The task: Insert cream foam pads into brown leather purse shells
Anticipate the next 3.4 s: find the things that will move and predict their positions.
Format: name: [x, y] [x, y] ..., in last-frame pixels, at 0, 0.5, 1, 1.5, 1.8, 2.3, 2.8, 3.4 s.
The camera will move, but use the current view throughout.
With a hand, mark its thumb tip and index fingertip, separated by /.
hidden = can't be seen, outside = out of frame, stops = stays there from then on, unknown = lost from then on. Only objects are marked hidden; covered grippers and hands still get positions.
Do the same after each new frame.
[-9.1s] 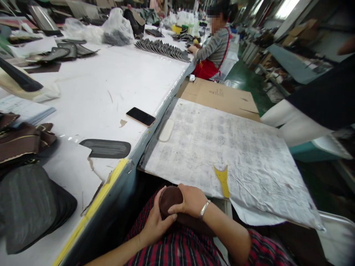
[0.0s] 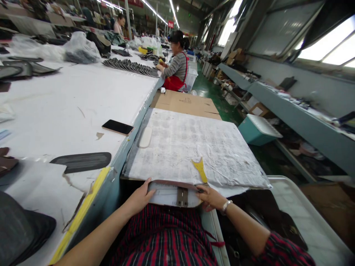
left hand: [156, 190]/[154, 177] [166, 182]/[166, 184] [151, 194]/[145, 203] [154, 191]/[146, 196] [148, 184]/[146, 193] [156, 181]/[152, 189] [150, 191]/[146, 197] [148, 191]/[144, 196]
right hand: [199, 194]/[198, 187] [191, 184]/[191, 188] [199, 201]/[198, 208] [195, 200]/[197, 199] [197, 186]/[198, 191] [194, 184]/[195, 189] [199, 195]/[203, 203] [200, 200]/[205, 209]

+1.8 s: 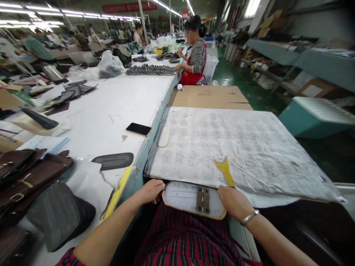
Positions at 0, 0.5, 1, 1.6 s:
left hand: [165, 185]/[164, 193] [173, 182]/[169, 189] [167, 192]/[164, 197] [165, 191]/[161, 197]
right hand: [220, 191]/[221, 196] [215, 187]/[218, 194] [223, 201]/[228, 211] [224, 207]/[231, 219]

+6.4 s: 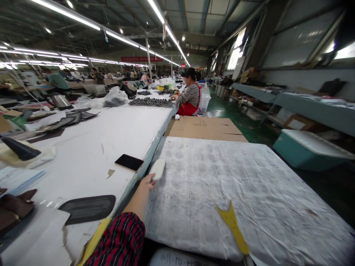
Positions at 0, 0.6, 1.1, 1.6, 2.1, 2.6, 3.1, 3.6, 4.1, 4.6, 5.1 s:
open brown leather purse shell: [180, 259] [180, 259] [180, 259] outside outside outside outside outside outside outside outside
cream oval foam pad: [157, 170] [198, 242] outside outside outside [208, 244] [201, 215] [204, 218] stops
left hand: [157, 172]/[156, 173] [175, 225]/[181, 199] [143, 249]/[147, 233] outside outside outside outside outside outside [151, 258]/outside outside

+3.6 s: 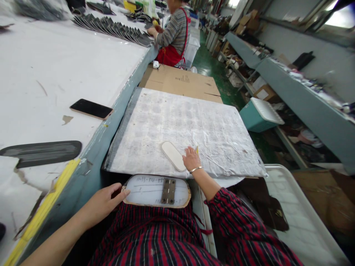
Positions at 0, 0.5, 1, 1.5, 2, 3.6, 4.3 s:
left hand: [129, 193]/[121, 200] [130, 186]/[122, 196] [126, 179]/[120, 197] [128, 186]/[121, 196] [128, 182]/[121, 195] [131, 187]/[122, 192] [172, 210]/[180, 199]
right hand: [184, 158]/[185, 154] [188, 190]/[191, 199] [187, 190]/[188, 202] [186, 196]/[189, 202] [185, 195]/[190, 202] [188, 189]/[193, 204] [183, 195]/[188, 208]

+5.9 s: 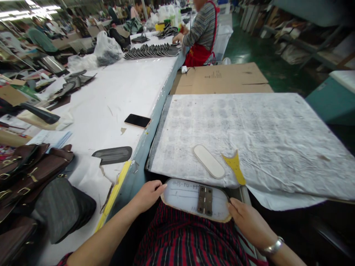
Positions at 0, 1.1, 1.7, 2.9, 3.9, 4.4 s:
open brown leather purse shell: [196, 203] [193, 204] [193, 208] [194, 205] [189, 200] [190, 201]
cream oval foam pad: [209, 161] [217, 156] [193, 204] [193, 202] [192, 197] [194, 198]
left hand: [165, 184]/[160, 194] [157, 179]/[162, 172] [169, 194]/[166, 181] [168, 197]/[163, 180] [207, 227]/[220, 207] [210, 231]/[223, 207]

